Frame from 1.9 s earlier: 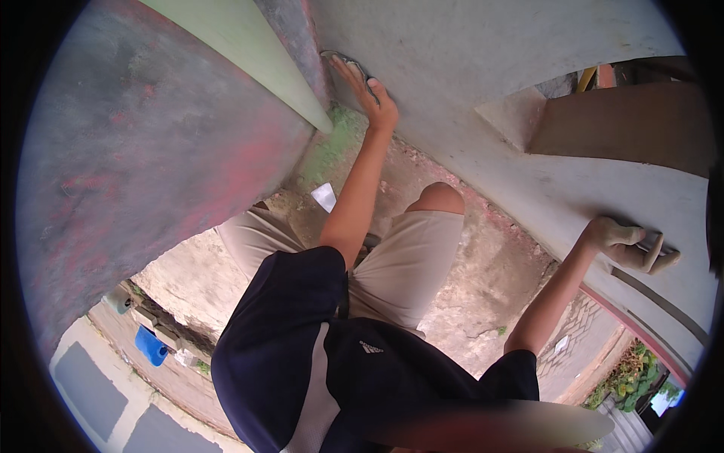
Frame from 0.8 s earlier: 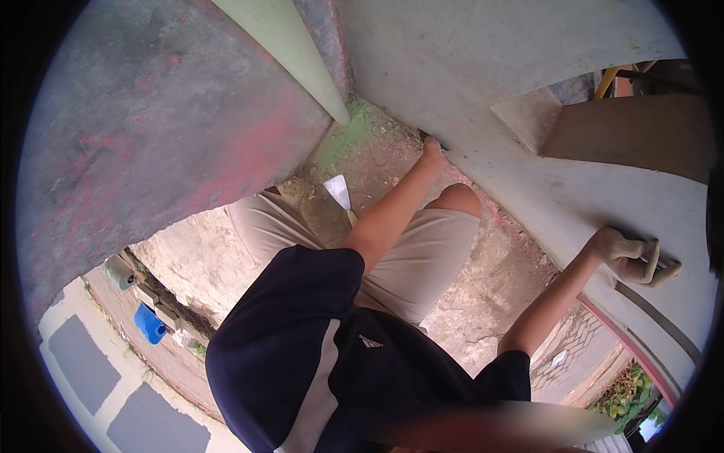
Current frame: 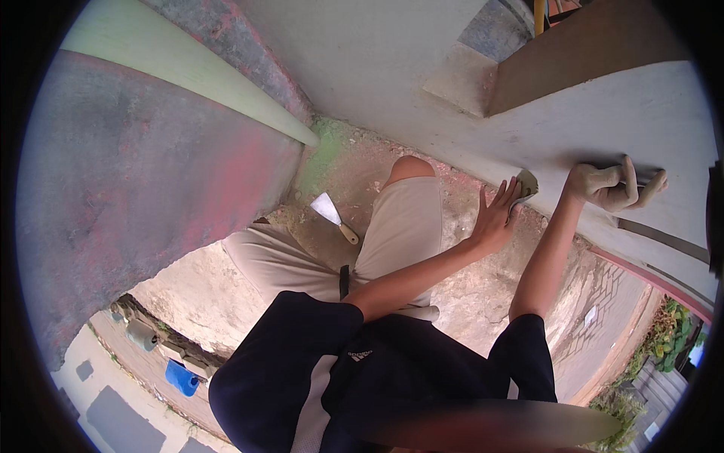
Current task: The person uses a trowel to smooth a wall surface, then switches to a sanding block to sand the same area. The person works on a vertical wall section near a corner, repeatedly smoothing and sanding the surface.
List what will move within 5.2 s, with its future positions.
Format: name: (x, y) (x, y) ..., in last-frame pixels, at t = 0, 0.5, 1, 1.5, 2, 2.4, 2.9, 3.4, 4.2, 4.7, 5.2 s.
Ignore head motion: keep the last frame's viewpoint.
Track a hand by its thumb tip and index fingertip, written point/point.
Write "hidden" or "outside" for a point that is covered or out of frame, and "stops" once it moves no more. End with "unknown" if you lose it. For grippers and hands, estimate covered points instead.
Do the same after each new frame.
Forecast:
dark gray sandpaper sheet: (521, 189) (432, 166) (303, 221) (289, 107) (275, 117) (264, 109) (282, 237) (313, 246) (270, 296) (301, 265) (298, 253)
left hand: (518, 205)/(510, 182) (417, 160)/(422, 151) (281, 242)/(272, 240) (155, 237)/(131, 252) (161, 235)/(141, 240) (161, 239)/(150, 244) (262, 233)/(260, 208) (289, 257)/(289, 236) (265, 256)/(266, 253) (261, 249)/(264, 239) (280, 236)/(288, 235)
right hand: (626, 173)/(625, 155) (532, 192)/(529, 163) (316, 223)/(310, 196) (280, 116)/(291, 91) (259, 127)/(265, 94) (304, 114)/(286, 100) (302, 223)/(307, 216) (300, 246)/(295, 222) (300, 281)/(273, 260) (294, 238)/(294, 230) (297, 232)/(299, 216)

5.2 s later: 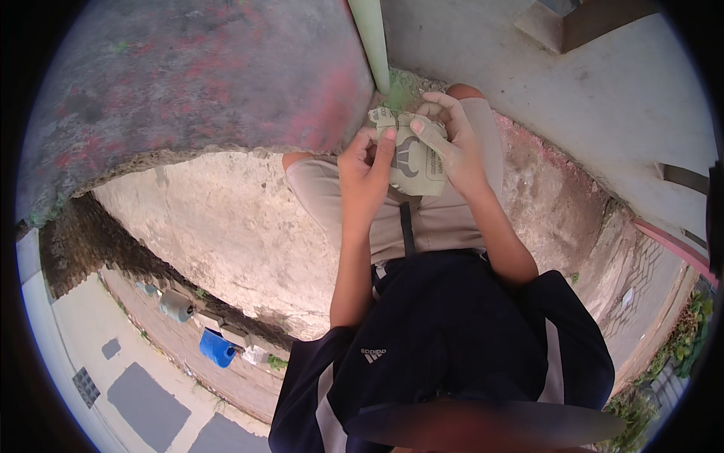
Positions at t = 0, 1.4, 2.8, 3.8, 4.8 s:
dark gray sandpaper sheet: (409, 155) (388, 24) outside (379, 7) (372, 27)
left hand: (393, 134)/(397, 138) (214, 125)/(134, 168) (221, 127)/(139, 173) (216, 123)/(133, 176) (206, 127)/(123, 175)
right hand: (414, 128)/(412, 118) (368, 14)/(378, 16) outside (374, 12)/outside (377, 34)/(371, 25)

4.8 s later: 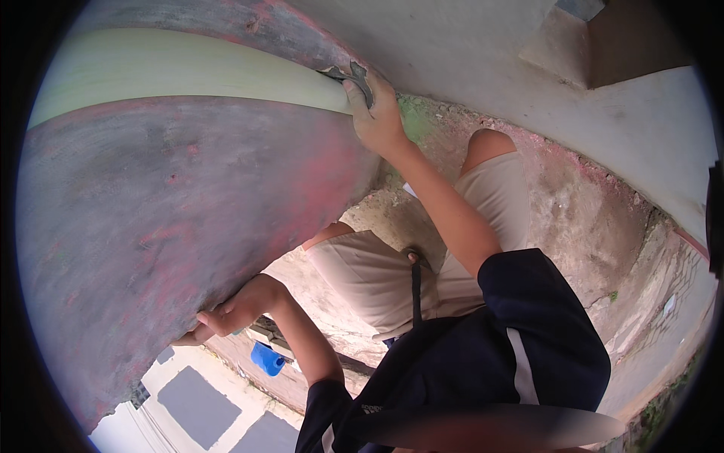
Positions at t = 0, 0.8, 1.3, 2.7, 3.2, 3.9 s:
dark gray sandpaper sheet: (353, 82) (417, 148) (389, 117) (438, 153) (416, 151) (429, 159)
left hand: (197, 310)/(156, 328) (193, 306)/(155, 319) (197, 312)/(154, 319) (420, 150)/(418, 145) (407, 147)/(407, 149) (397, 150)/(407, 157)
right hand: (360, 91)/(353, 77) (412, 152)/(414, 145) (388, 116)/(391, 115) (444, 135)/(439, 133) (410, 153)/(415, 148) (412, 154)/(414, 150)

